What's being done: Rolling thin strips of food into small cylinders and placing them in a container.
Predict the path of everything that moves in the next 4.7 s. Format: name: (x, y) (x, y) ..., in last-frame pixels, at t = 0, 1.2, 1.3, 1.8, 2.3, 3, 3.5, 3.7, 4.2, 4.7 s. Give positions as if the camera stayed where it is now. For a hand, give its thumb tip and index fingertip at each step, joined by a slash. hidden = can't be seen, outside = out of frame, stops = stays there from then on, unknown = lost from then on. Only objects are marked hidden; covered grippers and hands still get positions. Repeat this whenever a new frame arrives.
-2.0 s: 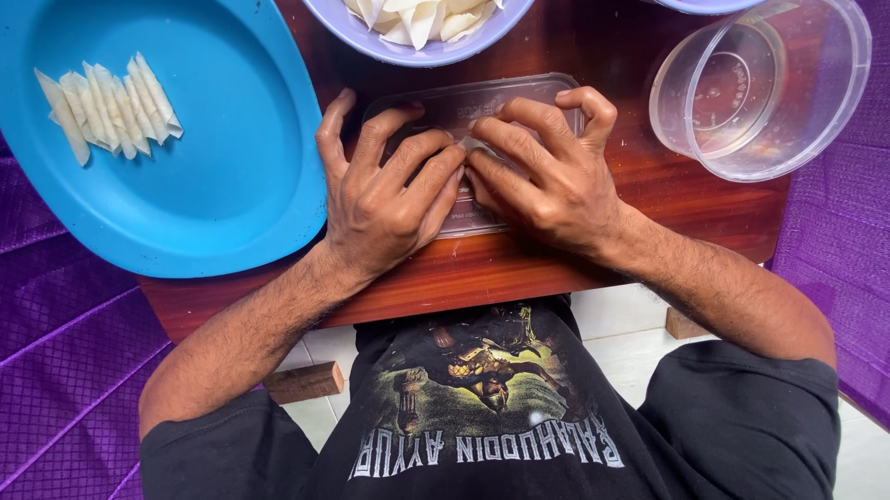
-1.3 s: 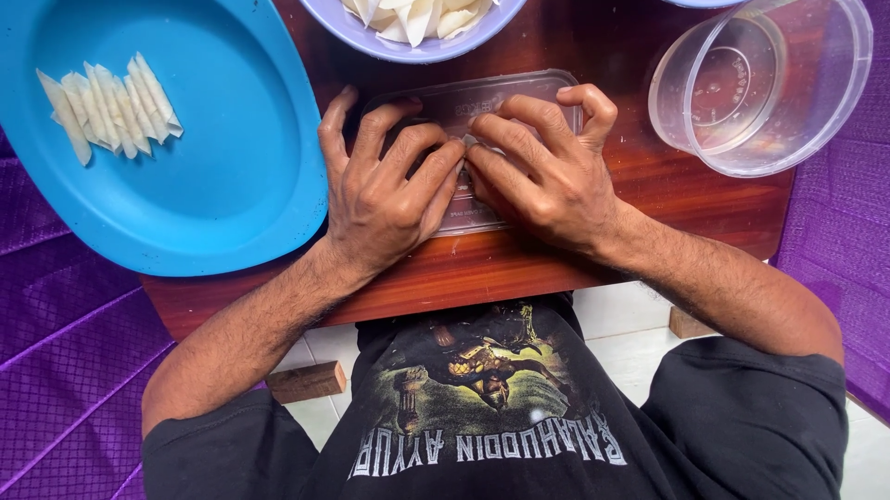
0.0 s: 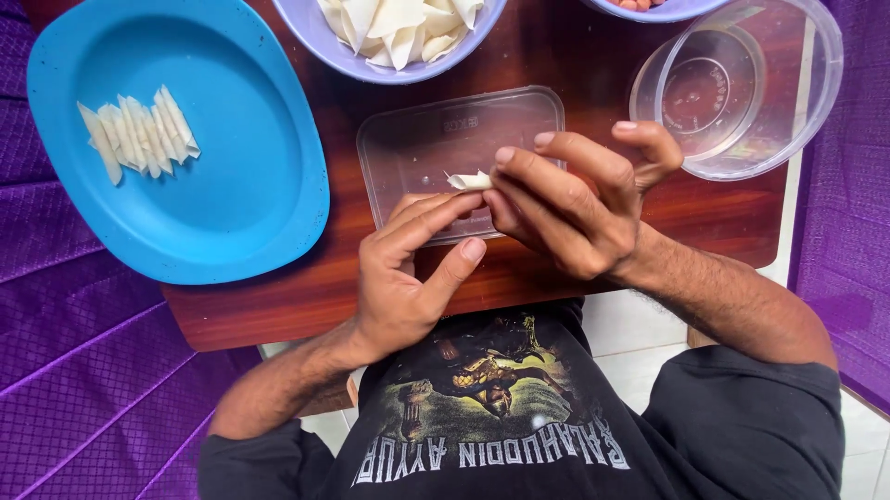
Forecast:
white rolled pastry wrapper: (473, 181) (467, 233) (468, 234) (451, 229) (456, 230) (455, 242) (433, 260) (419, 274) (424, 264) (442, 239)
left hand: (479, 240)/(477, 198) (467, 234)/(475, 230) (467, 236)/(475, 232) (450, 235)/(459, 229) (457, 238)/(466, 235) (456, 247)/(455, 239) (439, 261)/(438, 259) (430, 270)/(425, 273) (431, 264)/(432, 267) (438, 245)/(440, 228)
right hand: (488, 196)/(493, 178) (591, 205)/(688, 100) (589, 206)/(684, 100) (691, 128)/(712, 123) (580, 200)/(563, 197) (490, 242)/(475, 242) (503, 219)/(489, 215) (495, 215)/(497, 204) (490, 179)/(489, 171) (452, 204)/(433, 162)

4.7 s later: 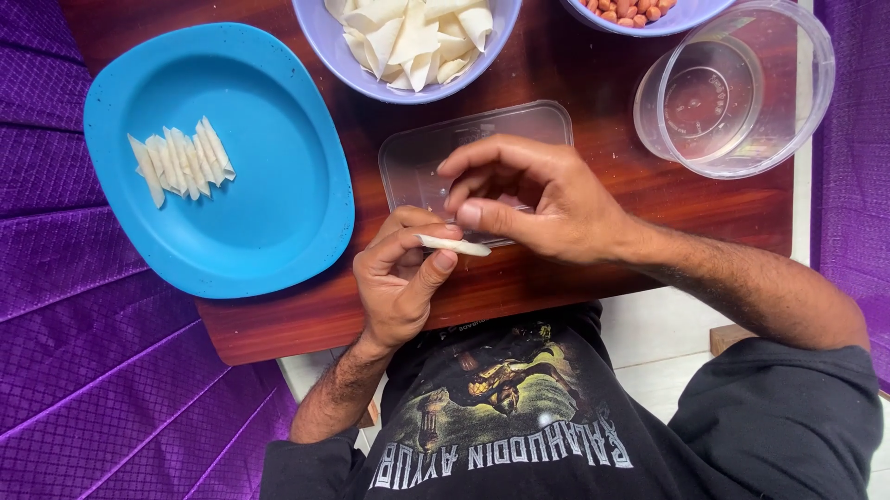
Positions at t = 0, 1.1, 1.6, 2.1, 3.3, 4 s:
white rolled pastry wrapper: (455, 246) (447, 251) (447, 263) (462, 231) (454, 199) (459, 208)
left hand: (451, 251)/(453, 235) (461, 257)/(445, 241) (458, 266)/(444, 251) (460, 240)/(450, 226) (455, 212)/(446, 194) (464, 216)/(455, 201)
right hand: (463, 211)/(444, 174) (466, 187)/(458, 166) (473, 178)/(467, 179) (483, 174)/(455, 174) (481, 158)/(484, 158) (457, 212)/(457, 185)

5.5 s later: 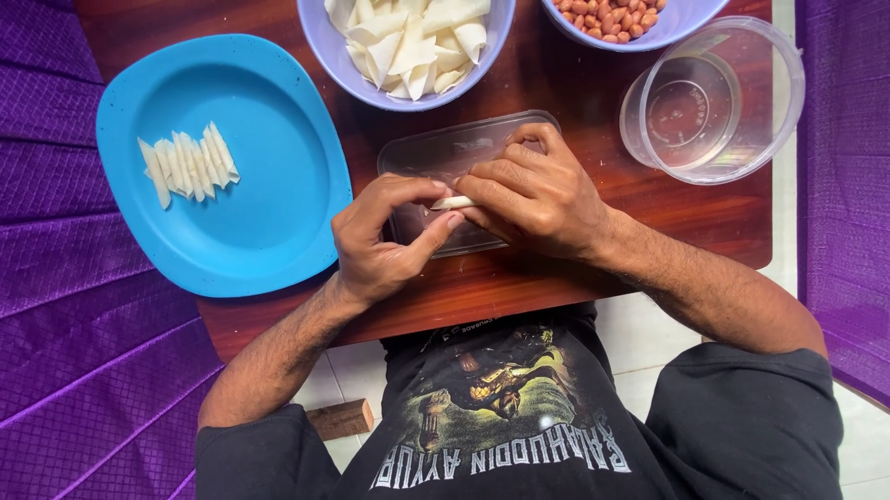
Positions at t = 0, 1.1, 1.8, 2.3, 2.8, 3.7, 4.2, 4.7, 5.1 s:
white rolled pastry wrapper: (462, 203) (460, 204) (457, 204) (457, 203) (455, 197) (450, 201) stops
right hand: (459, 199)/(462, 187) (462, 203)/(462, 187) (464, 199)/(466, 187) (460, 198)/(459, 185) (461, 196)/(459, 188) (452, 217)/(455, 185) (463, 186)/(458, 173) (456, 204)/(458, 190) (454, 201)/(456, 185)

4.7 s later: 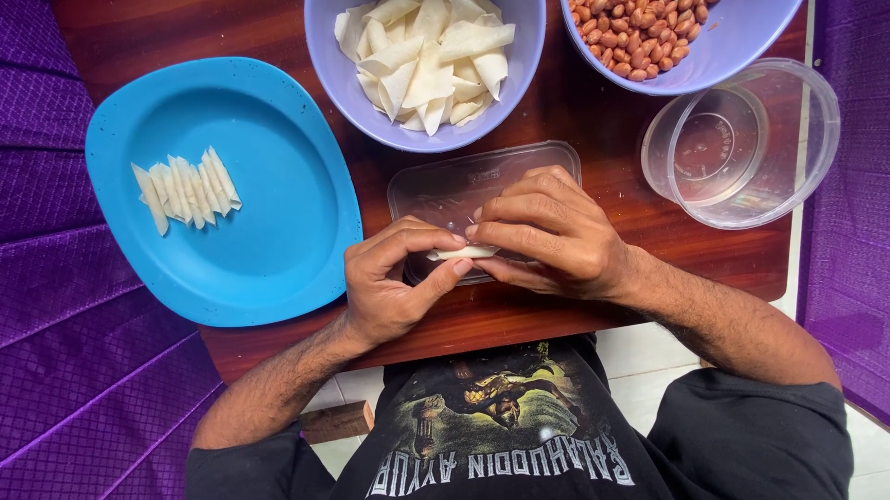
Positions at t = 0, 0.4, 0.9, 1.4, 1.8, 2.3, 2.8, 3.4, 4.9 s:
white rolled pastry wrapper: (463, 253) (463, 248) (460, 246) (463, 246) (465, 248) (468, 247) (481, 233) (478, 244) (482, 248)
left hand: (468, 260)/(460, 244) (464, 257)/(457, 235) (456, 252)/(454, 238) (461, 255)/(456, 239) (462, 255)/(458, 241) (462, 257)/(457, 241) (452, 251)/(448, 241) (448, 254)/(445, 237) (463, 259)/(456, 234)
right hand: (472, 251)/(474, 238) (470, 249)/(473, 233) (477, 247)/(483, 225) (480, 275)/(481, 232) (496, 244)/(489, 241) (496, 238)/(489, 237) (515, 221)/(505, 224) (510, 227)/(500, 230) (468, 258)/(468, 251)

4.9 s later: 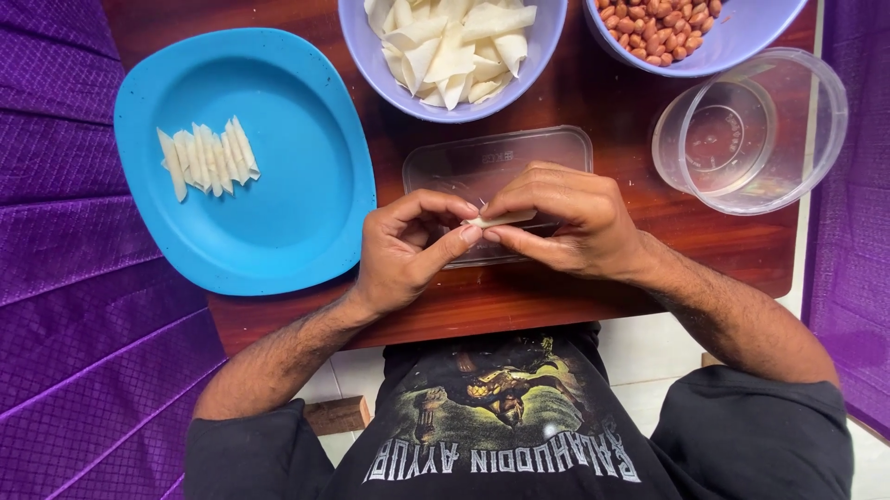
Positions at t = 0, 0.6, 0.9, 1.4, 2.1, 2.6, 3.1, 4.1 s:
white rolled pastry wrapper: (498, 219) (491, 204) (451, 243) (274, 143) (247, 123) (259, 139) (271, 148) (258, 122)
left hand: (478, 231)/(472, 207) (458, 239)/(457, 238) (352, 248)/(349, 247) (296, 207)/(233, 159) (317, 272)/(282, 230) (242, 193)/(203, 208) (191, 195)/(174, 197) (230, 170)/(183, 159)
right hand: (484, 227)/(485, 219) (491, 214)/(485, 193) (448, 247)/(441, 238) (275, 155)/(269, 138) (247, 118)/(238, 114) (252, 134)/(234, 109) (285, 158)/(277, 129) (277, 151)/(274, 108)

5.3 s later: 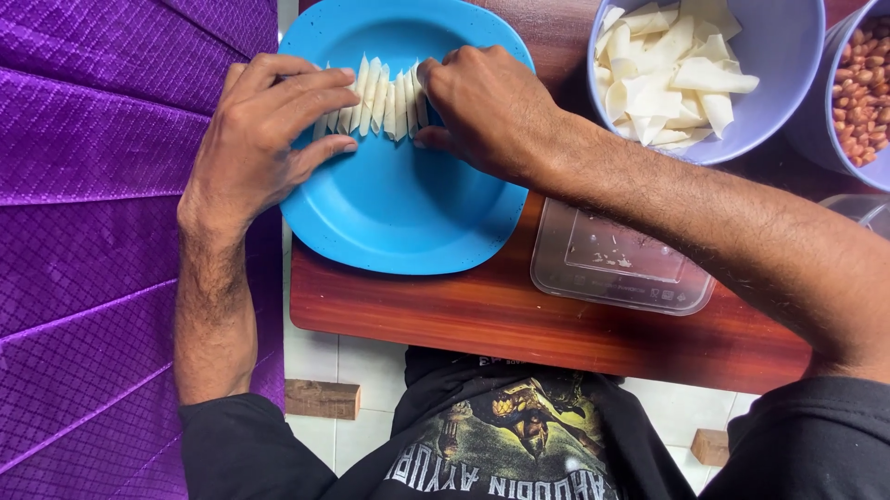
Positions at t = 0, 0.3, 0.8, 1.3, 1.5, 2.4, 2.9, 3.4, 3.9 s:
long white rolled pastry wrapper: hidden (332, 81) (323, 94) (326, 90) (325, 90) hidden hidden (393, 120) (393, 120)
flat white pastry wrapper: hidden hidden hidden hidden hidden hidden hidden (707, 74) (737, 43)
left hand: (354, 141)/(355, 100) (365, 140)/(362, 107) (336, 140)/(318, 96) (343, 137)/(319, 96) (349, 139)/(319, 93) (420, 155)/(422, 79) (547, 140)/(567, 92) (663, 84)/(719, 61) (721, 56)/(750, 38)

